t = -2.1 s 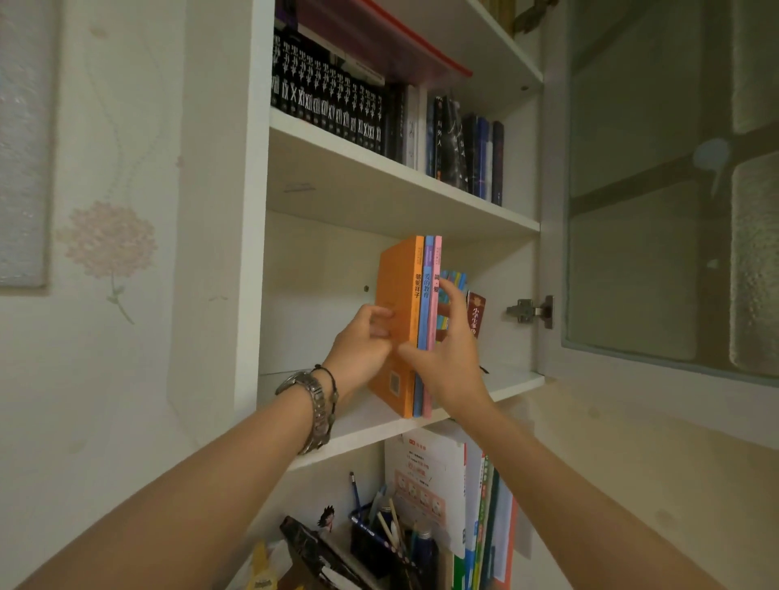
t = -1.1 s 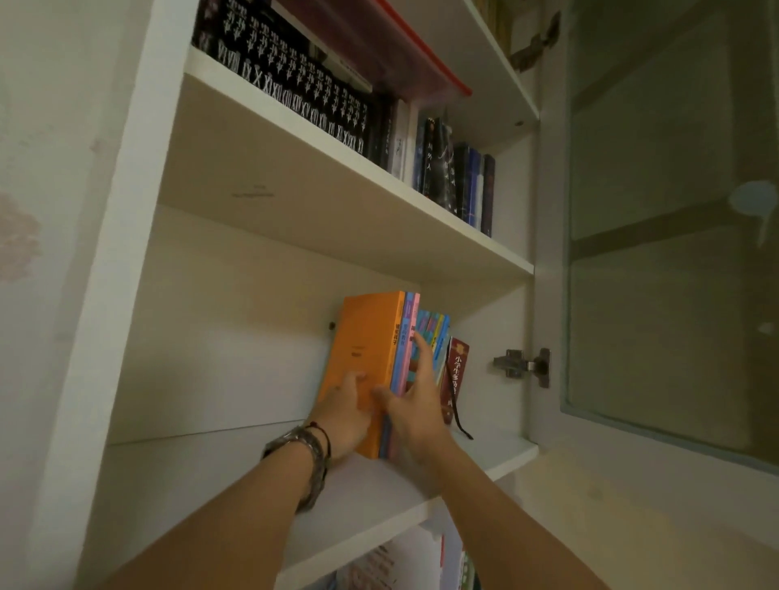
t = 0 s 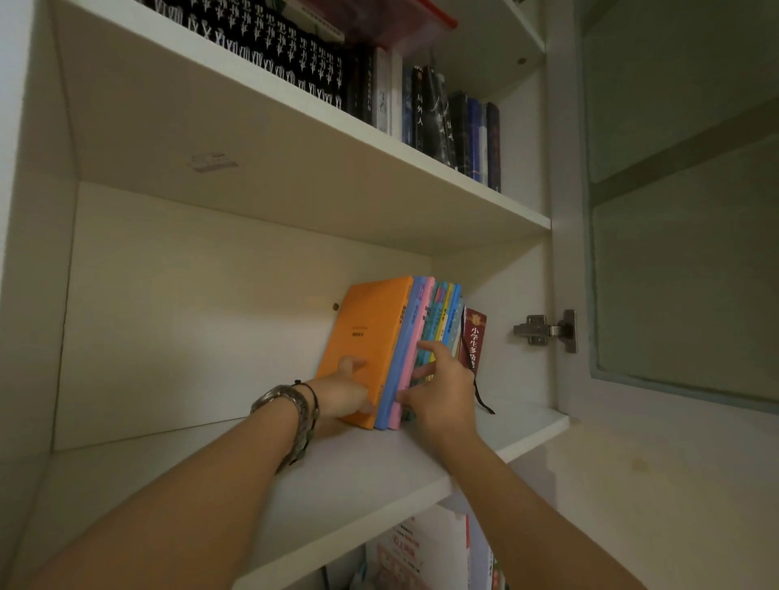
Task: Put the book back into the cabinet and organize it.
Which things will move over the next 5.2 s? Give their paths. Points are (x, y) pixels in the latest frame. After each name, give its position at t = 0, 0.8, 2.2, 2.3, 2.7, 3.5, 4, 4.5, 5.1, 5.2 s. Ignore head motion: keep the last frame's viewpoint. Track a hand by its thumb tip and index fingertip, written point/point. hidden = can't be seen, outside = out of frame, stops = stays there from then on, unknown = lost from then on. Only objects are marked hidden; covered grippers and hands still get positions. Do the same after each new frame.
left hand: (372, 404)/(361, 357) (367, 416)/(356, 359) (420, 410)/(412, 387) (452, 413)/(454, 399) outside unknown
right hand: (400, 394)/(412, 345) (388, 392)/(397, 347) (488, 428)/(489, 401) (529, 464)/(530, 433) outside unknown

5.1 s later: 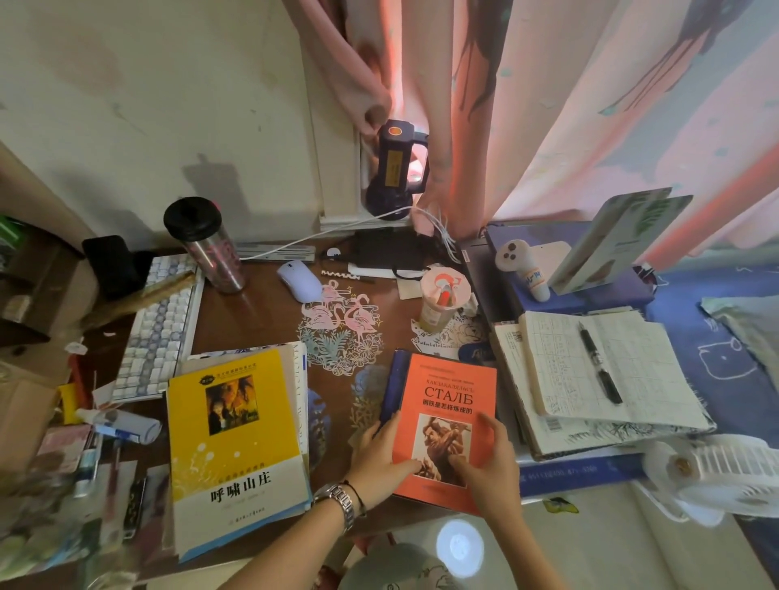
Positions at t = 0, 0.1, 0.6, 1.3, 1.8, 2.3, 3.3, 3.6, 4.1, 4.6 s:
pair of red and light blue books: (446, 431) (443, 431) (408, 418) (217, 418) (181, 484) (201, 487) outside hidden hidden hidden
left hand: (418, 454)/(407, 402) (417, 452)/(406, 401) (384, 421)/(358, 374) (206, 425)/(167, 386) (214, 478)/(179, 445) (228, 527)/(211, 473) (10, 414)/outside unknown
right hand: (451, 451)/(476, 412) (458, 436)/(473, 408) (438, 422)/(448, 390) (270, 407)/(269, 376) (197, 465)/(189, 421) (197, 467)/(191, 412) (11, 370)/outside unknown

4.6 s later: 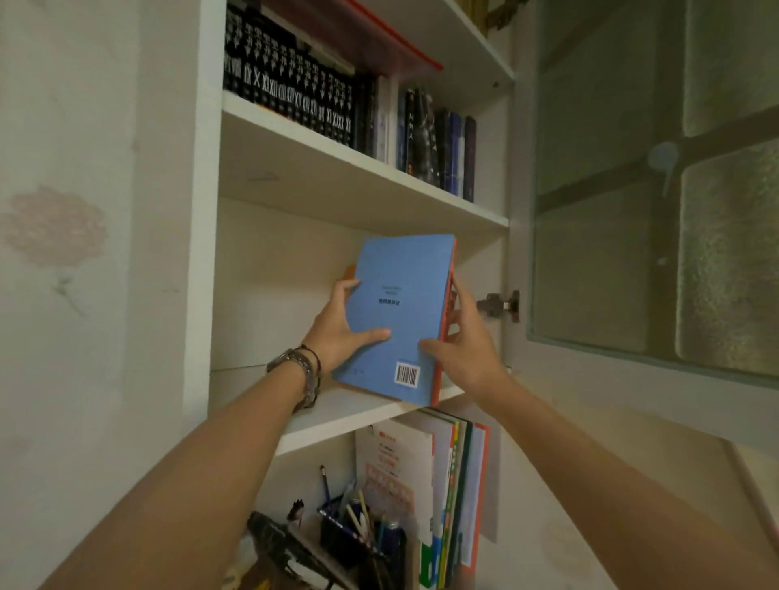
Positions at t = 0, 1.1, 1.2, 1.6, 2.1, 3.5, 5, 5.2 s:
pair of red and light blue books: (398, 316) (362, 313) (362, 315) (367, 316) (354, 314) (361, 311) (361, 346) (361, 346)
left hand: (390, 331)/(361, 282) (358, 352)/(330, 318) (360, 359)/(340, 324) (365, 362)/(350, 323) (356, 356)/(339, 323) (364, 357)/(350, 316) outside/(548, 580) outside
right hand: (426, 340)/(444, 270) (376, 353)/(397, 289) (371, 351)/(395, 291) (365, 357)/(394, 300) (366, 353)/(376, 301) (369, 360)/(389, 307) outside outside

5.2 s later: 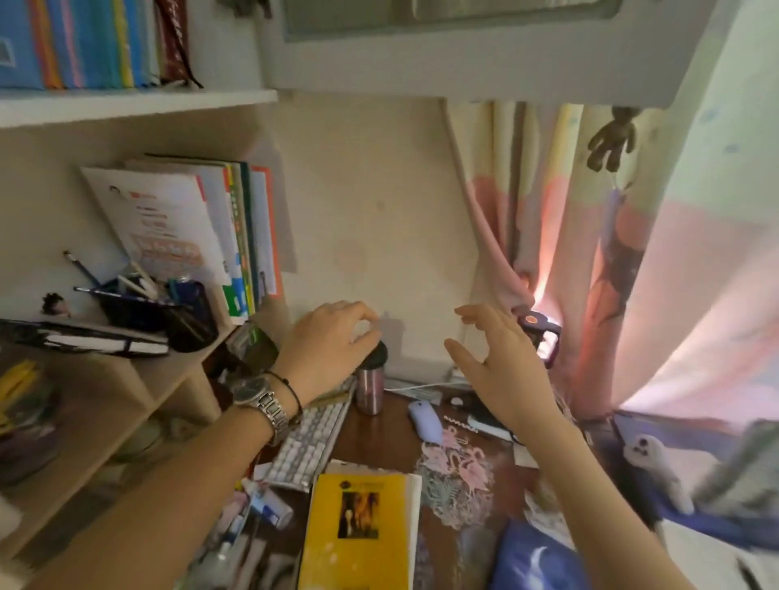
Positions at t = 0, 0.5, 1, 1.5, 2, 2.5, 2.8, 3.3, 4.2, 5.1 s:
navy book with moon cover: (538, 562) (538, 562) outside outside (558, 577) (597, 586) outside outside (360, 334) outside
left hand: (379, 322)/(378, 312) (492, 500)/(495, 490) outside/(500, 579) outside/(488, 560) (525, 585)/(524, 535) outside outside outside (349, 343)/(307, 274) outside
right hand: (449, 338)/(456, 309) (569, 551)/(580, 521) outside outside outside (552, 589)/(584, 543) outside/(593, 534) outside/(581, 535) (402, 325)/(431, 265) outside

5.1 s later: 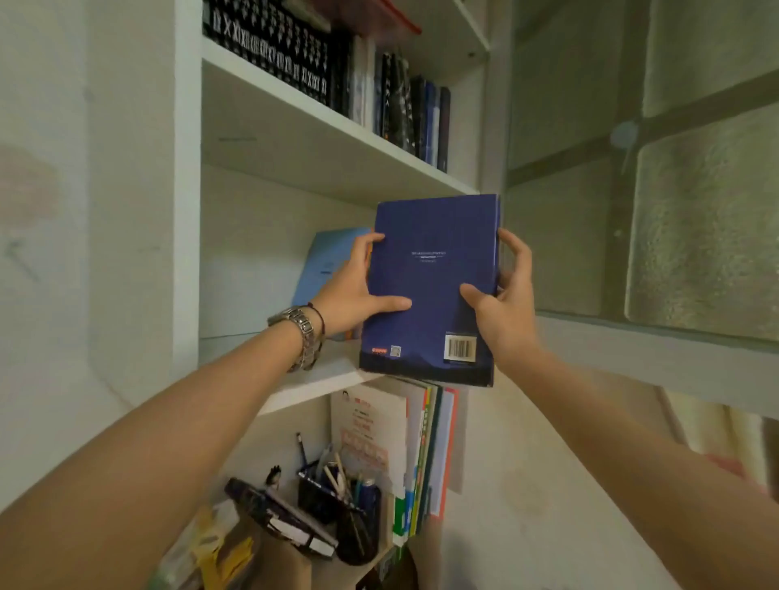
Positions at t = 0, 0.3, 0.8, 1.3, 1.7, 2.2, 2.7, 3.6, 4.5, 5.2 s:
navy book with moon cover: (431, 287) (409, 264) (363, 280) (353, 279) (353, 280) (337, 276) (327, 278) (325, 283) hidden hidden
left hand: (407, 304)/(386, 239) (387, 283)/(366, 225) (357, 296)/(332, 259) (360, 329)/(345, 286) (356, 334)/(345, 287) (329, 333)/(324, 290) (324, 329)/(319, 287) (440, 356)/(440, 341) outside outside
right hand: (463, 283)/(494, 231) (437, 262)/(465, 210) (379, 279)/(403, 236) (365, 282)/(392, 240) (372, 311)/(389, 261) (345, 308)/(365, 261) (338, 306)/(358, 260) (489, 384)/(491, 369) outside unknown

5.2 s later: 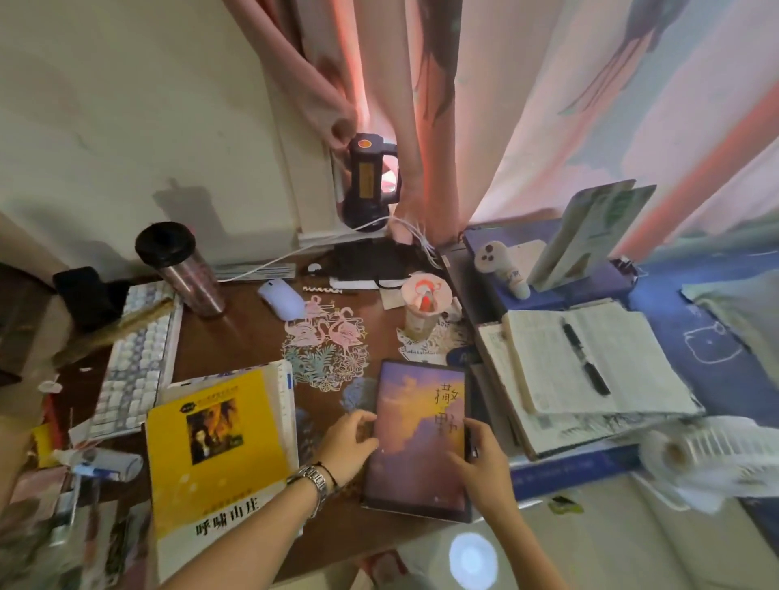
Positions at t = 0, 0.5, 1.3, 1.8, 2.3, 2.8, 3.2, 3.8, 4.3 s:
purple book with sunset cover: (419, 438) (420, 437) (418, 412) (430, 414) (425, 418) (405, 418) (378, 407) (144, 310) hidden
left hand: (377, 438)/(377, 416) (388, 451)/(386, 414) (411, 419)/(408, 379) (417, 437)/(419, 414) (400, 438)/(413, 425) (395, 411)/(383, 384) (364, 390)/(346, 357) (184, 282)/(130, 222) unknown
right hand: (443, 451)/(456, 422) (443, 456)/(458, 420) (413, 440)/(427, 407) (420, 400)/(450, 357) (417, 403)/(446, 350) (421, 393)/(433, 334) (402, 386)/(422, 321) (239, 296)/(289, 166) unknown

